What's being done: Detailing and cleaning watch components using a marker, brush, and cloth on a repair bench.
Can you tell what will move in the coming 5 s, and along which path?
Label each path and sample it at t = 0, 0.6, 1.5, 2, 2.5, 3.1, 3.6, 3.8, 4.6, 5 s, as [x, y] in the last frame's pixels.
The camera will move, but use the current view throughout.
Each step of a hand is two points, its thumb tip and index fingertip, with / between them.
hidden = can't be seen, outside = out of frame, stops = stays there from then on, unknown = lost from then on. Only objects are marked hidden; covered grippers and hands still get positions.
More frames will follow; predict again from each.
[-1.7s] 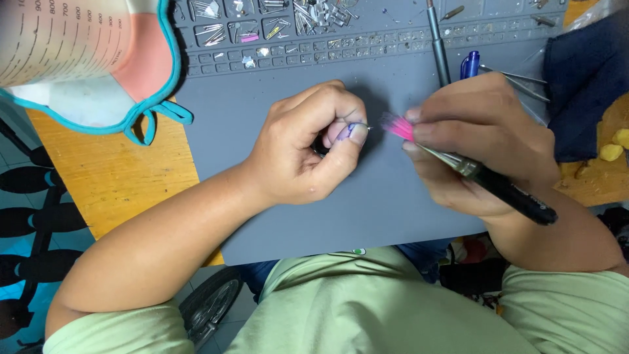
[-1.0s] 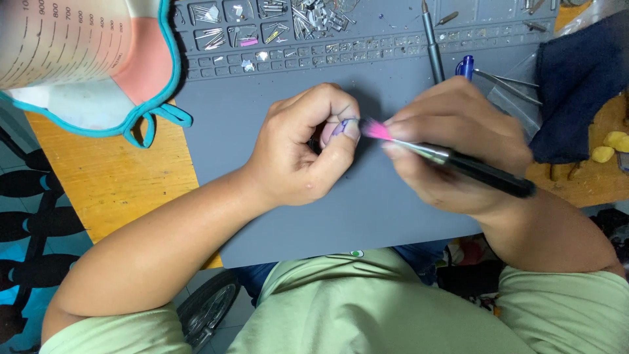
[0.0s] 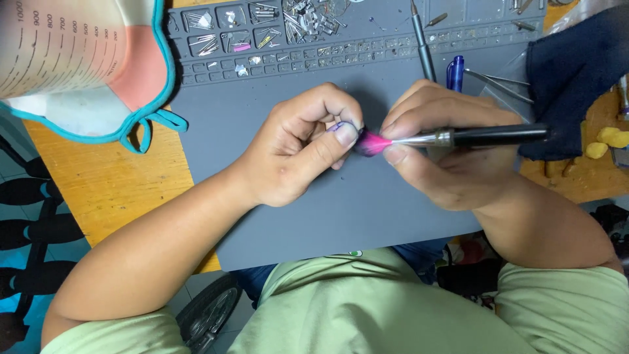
pink-bristled brush with black handle: [447, 139] [467, 125] [428, 127] [393, 103] [393, 103] [393, 103] [393, 87] [428, 75] [406, 112] [393, 141]
black and steel watch case: [308, 145] [308, 145] [308, 145] [308, 145] [318, 144] [327, 142] [321, 80] [336, 82] [335, 91] [332, 91]
small yellow watch button with pin: [361, 131] [361, 129] [349, 112] [359, 125] [367, 131] [385, 108] [434, 96] [461, 90] [450, 101] [432, 129]
left hand: [351, 130]/[353, 137] [354, 129]/[352, 132] [341, 112]/[340, 117] [344, 125]/[345, 127] [356, 138]/[353, 131] [341, 160]/[318, 109] [335, 108]/[334, 57] [346, 106]/[347, 49] [346, 103]/[355, 54] [338, 105]/[355, 56]
right hand: [388, 142]/[395, 134] [398, 120]/[408, 109] [390, 105]/[384, 103] [380, 128]/[383, 94] [371, 137]/[373, 122] [392, 108]/[392, 107] [386, 115]/[387, 102] [459, 93]/[477, 80] [450, 109]/[462, 99] [436, 124]/[448, 114]

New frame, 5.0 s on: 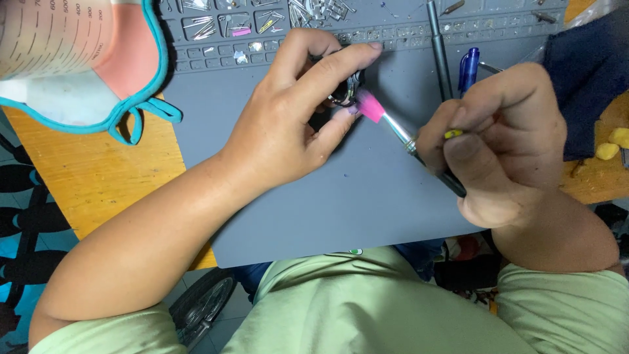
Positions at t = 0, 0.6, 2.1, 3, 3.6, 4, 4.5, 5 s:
pink-bristled brush with black handle: [410, 146] [406, 136] [403, 120] stops
black and steel watch case: [343, 88] [345, 89] [367, 117] [370, 115] [360, 97] [358, 97] [362, 110] [388, 112]
small yellow watch button with pin: [453, 134] [441, 125] [395, 119] hidden hidden hidden hidden hidden
left hand: [348, 102]/[371, 50] [346, 106]/[372, 53] [372, 142]/[391, 88] [379, 142]/[390, 84] [368, 128]/[384, 66] [358, 111]/[382, 71] [358, 124]/[388, 78] [373, 142]/[369, 82]
right hand: [459, 129]/[471, 118] [444, 130]/[455, 116] [405, 119]/[413, 109] [399, 108]/[404, 102] [411, 119]/[395, 100] [407, 124]/[418, 82] [387, 128]/[410, 79] [399, 121]/[427, 71]

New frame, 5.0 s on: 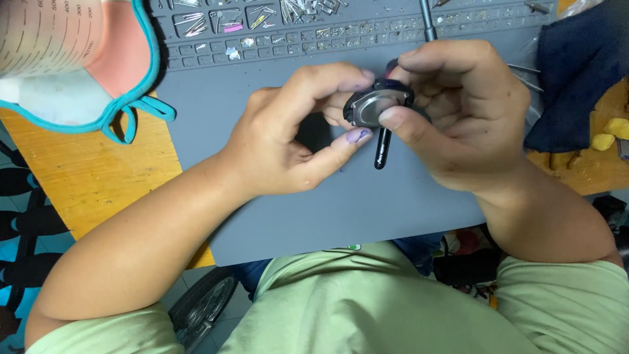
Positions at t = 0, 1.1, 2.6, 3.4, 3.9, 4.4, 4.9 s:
left hand: [363, 136]/[357, 75] [370, 139]/[357, 79] [350, 115]/[358, 71] [353, 126]/[354, 70] [350, 134]/[355, 70] [358, 134]/[356, 59] [354, 134]/[365, 85]
right hand: [390, 114]/[416, 63] [391, 112]/[408, 78] [386, 107]/[406, 61] [394, 122]/[407, 58] [389, 121]/[410, 61] [387, 118]/[404, 60] [409, 114]/[408, 81]

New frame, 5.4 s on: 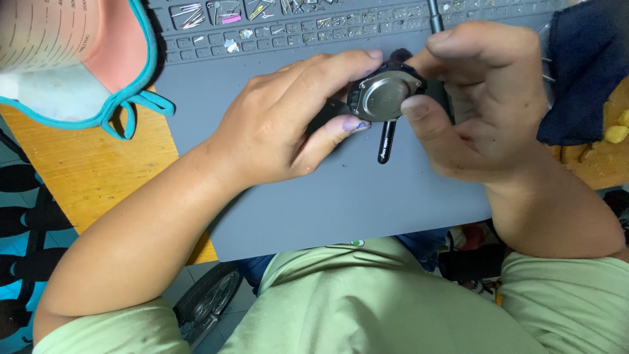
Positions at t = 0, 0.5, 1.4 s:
black and steel watch case: [384, 94] [373, 82] [375, 82]
left hand: [358, 114]/[369, 60] [337, 94]/[348, 47] [348, 105]/[346, 52]
right hand: [414, 109]/[447, 47] [392, 105]/[406, 36] [389, 93]/[393, 51]

